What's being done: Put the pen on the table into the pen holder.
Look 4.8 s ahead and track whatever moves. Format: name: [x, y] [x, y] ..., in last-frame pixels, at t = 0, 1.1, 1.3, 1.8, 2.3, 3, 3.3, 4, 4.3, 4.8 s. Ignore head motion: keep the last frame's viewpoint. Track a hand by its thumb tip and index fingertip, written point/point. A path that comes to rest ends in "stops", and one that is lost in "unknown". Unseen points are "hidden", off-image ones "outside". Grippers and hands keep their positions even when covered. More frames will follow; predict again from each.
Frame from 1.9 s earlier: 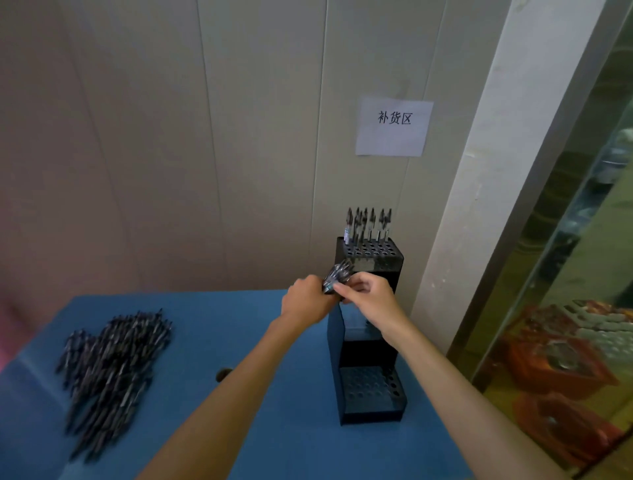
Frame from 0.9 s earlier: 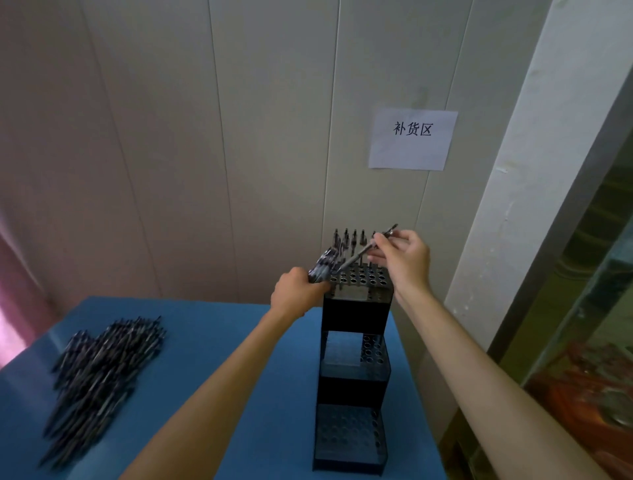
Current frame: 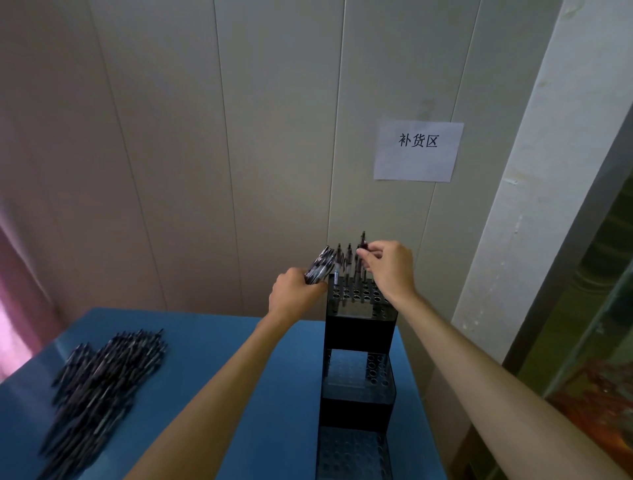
bunch of black pens: [319, 267] [338, 266] [339, 266] [331, 265] [330, 264] [333, 264] [344, 266] [346, 267] [341, 268] [337, 266]
black pen: hidden hidden hidden [378, 244] [376, 255] [376, 272] hidden hidden hidden hidden
black pen: hidden hidden hidden hidden hidden hidden hidden [370, 258] [388, 252] [383, 257]
left hand: [320, 285]/[313, 292] [344, 280]/[336, 291] [346, 281]/[338, 290] [332, 286]/[322, 291] [330, 284]/[324, 290] [332, 282]/[324, 289] [342, 283]/[339, 292] [347, 285]/[343, 293] [341, 285]/[336, 294] [336, 282]/[330, 291]
right hand: [357, 250]/[362, 258] [339, 272]/[347, 278] [341, 270]/[348, 276] [385, 238]/[387, 239] [372, 253]/[377, 251] [373, 276]/[376, 277] [364, 269]/[364, 271] [378, 253]/[378, 254] [394, 247]/[397, 243] [382, 257]/[383, 250]

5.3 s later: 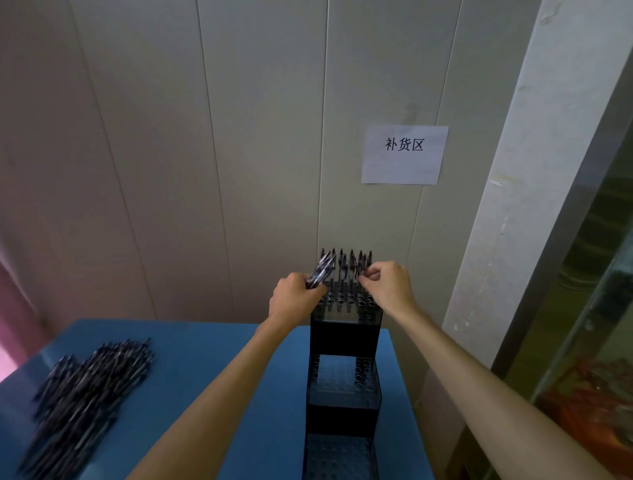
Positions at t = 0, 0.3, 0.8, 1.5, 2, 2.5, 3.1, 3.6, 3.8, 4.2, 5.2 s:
bunch of black pens: [320, 271] [328, 271] [335, 272] [307, 274] [295, 270] [301, 270] [314, 269] hidden hidden hidden hidden
black pen: hidden hidden hidden [337, 258] [326, 264] [322, 281] hidden hidden hidden hidden hidden
black pen: hidden hidden hidden hidden hidden hidden hidden [347, 245] [337, 259] [332, 279] hidden
black pen: hidden hidden hidden hidden hidden hidden hidden [298, 266] [300, 264] [303, 267] [328, 268]
left hand: [320, 288]/[316, 296] [327, 290]/[324, 296] [339, 284]/[330, 300] [307, 292]/[296, 300] [296, 286]/[287, 294] [302, 285]/[295, 293] [314, 281]/[307, 293] [293, 284]/[287, 287] [295, 284]/[288, 287] [296, 285]/[290, 288] [321, 283]/[318, 291]
right hand: [361, 277]/[363, 279] [362, 275]/[362, 283] [339, 276]/[341, 278] [345, 251]/[347, 253] [326, 259]/[330, 257] [317, 279]/[324, 279] [311, 265]/[315, 271] [346, 238]/[350, 240] [335, 252]/[339, 252] [329, 274]/[333, 273] [338, 262]/[337, 264]

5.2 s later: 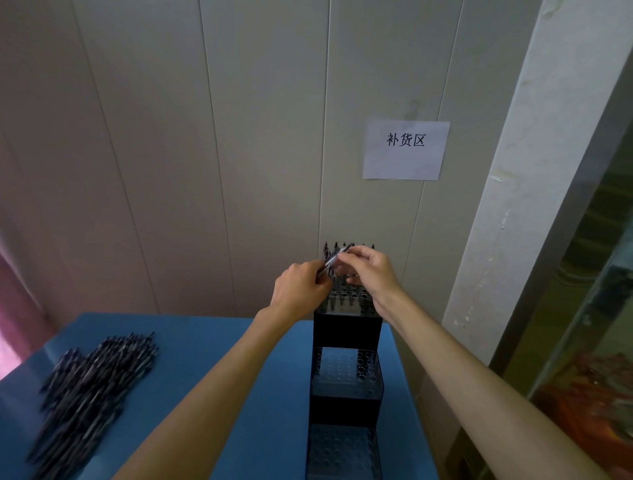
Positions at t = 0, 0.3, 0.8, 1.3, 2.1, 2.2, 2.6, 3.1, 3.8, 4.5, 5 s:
black pen: [331, 261] [359, 255] [349, 262] [346, 276] hidden hidden hidden hidden hidden hidden hidden
left hand: [324, 276]/[321, 284] [324, 288]/[321, 289] [316, 282]/[314, 279] [316, 284]/[315, 283] [258, 327]/[255, 308] [234, 335]/[232, 314] [77, 399]/[84, 369] [2, 455]/[9, 435] [75, 444]/[44, 440] [81, 443]/[55, 451] [64, 437]/[42, 450]
right hand: [341, 254]/[340, 257] [367, 243]/[368, 243] [350, 251]/[351, 249] [346, 272]/[346, 269] [279, 324]/[278, 312] [258, 333]/[260, 317] [147, 382]/[161, 355] [81, 429]/[105, 400] [121, 420]/[139, 403] [122, 425]/[140, 410] [124, 428]/[141, 413]

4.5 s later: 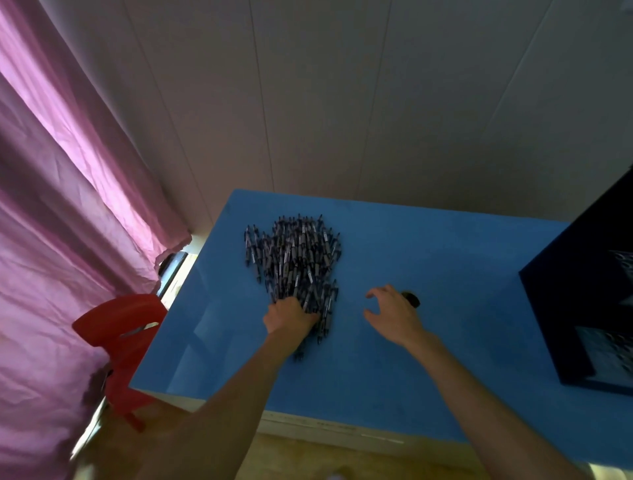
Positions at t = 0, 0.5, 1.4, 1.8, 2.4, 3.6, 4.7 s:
bunch of black pens: [300, 308] [298, 307] [295, 305] [292, 301] [305, 284] [237, 256] [225, 257]
left hand: [318, 315]/[296, 319] [307, 310]/[297, 319] [304, 321]/[299, 326] [301, 321]/[297, 328] [316, 299]/[311, 313] [252, 264]/[236, 280] [237, 252]/[228, 263]
right hand: [364, 306]/[368, 292] [369, 308]/[372, 295] [364, 315]/[366, 303] [357, 316]/[359, 305] [363, 322]/[366, 312] [337, 289]/[337, 283] [339, 277]/[338, 270]

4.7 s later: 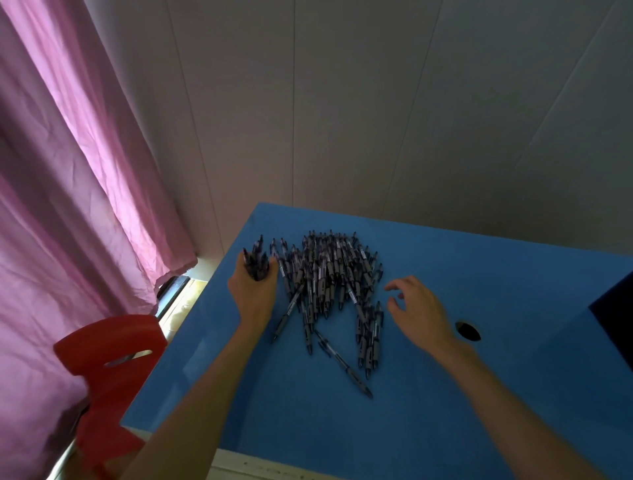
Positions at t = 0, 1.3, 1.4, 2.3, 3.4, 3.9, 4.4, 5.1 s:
bunch of black pens: [257, 263] [455, 197] [512, 201] outside outside outside outside outside
left hand: [271, 260]/[261, 271] [444, 232]/[430, 216] [492, 240]/[482, 224] outside outside outside outside outside
right hand: [389, 297]/[386, 289] [532, 253]/[522, 242] [592, 259]/[576, 249] outside outside outside outside outside

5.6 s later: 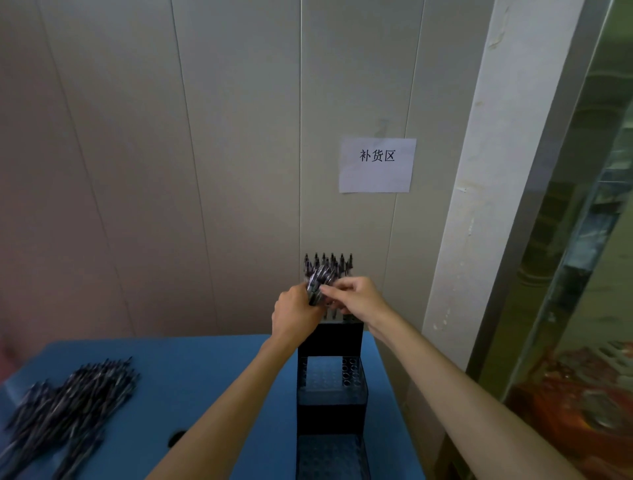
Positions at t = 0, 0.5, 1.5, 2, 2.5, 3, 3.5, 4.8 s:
bunch of black pens: [318, 284] [318, 287] [309, 281] [323, 278] [328, 278] [307, 280] [282, 282] [298, 280]
black pen: hidden [342, 276] [349, 288] hidden hidden hidden hidden hidden
black pen: hidden hidden hidden hidden hidden [351, 266] [315, 270] hidden
left hand: [320, 298]/[317, 301] [320, 309]/[313, 312] [304, 303]/[304, 305] [333, 286]/[327, 302] [344, 284]/[333, 299] [319, 282]/[309, 302] [287, 291]/[280, 305] [300, 294]/[296, 305]
right hand: [322, 288]/[324, 295] [349, 270]/[348, 274] [344, 285]/[348, 286] [328, 282]/[327, 282] [337, 276]/[336, 279] [357, 258]/[360, 259] [318, 262]/[323, 261] [318, 265]/[316, 273]

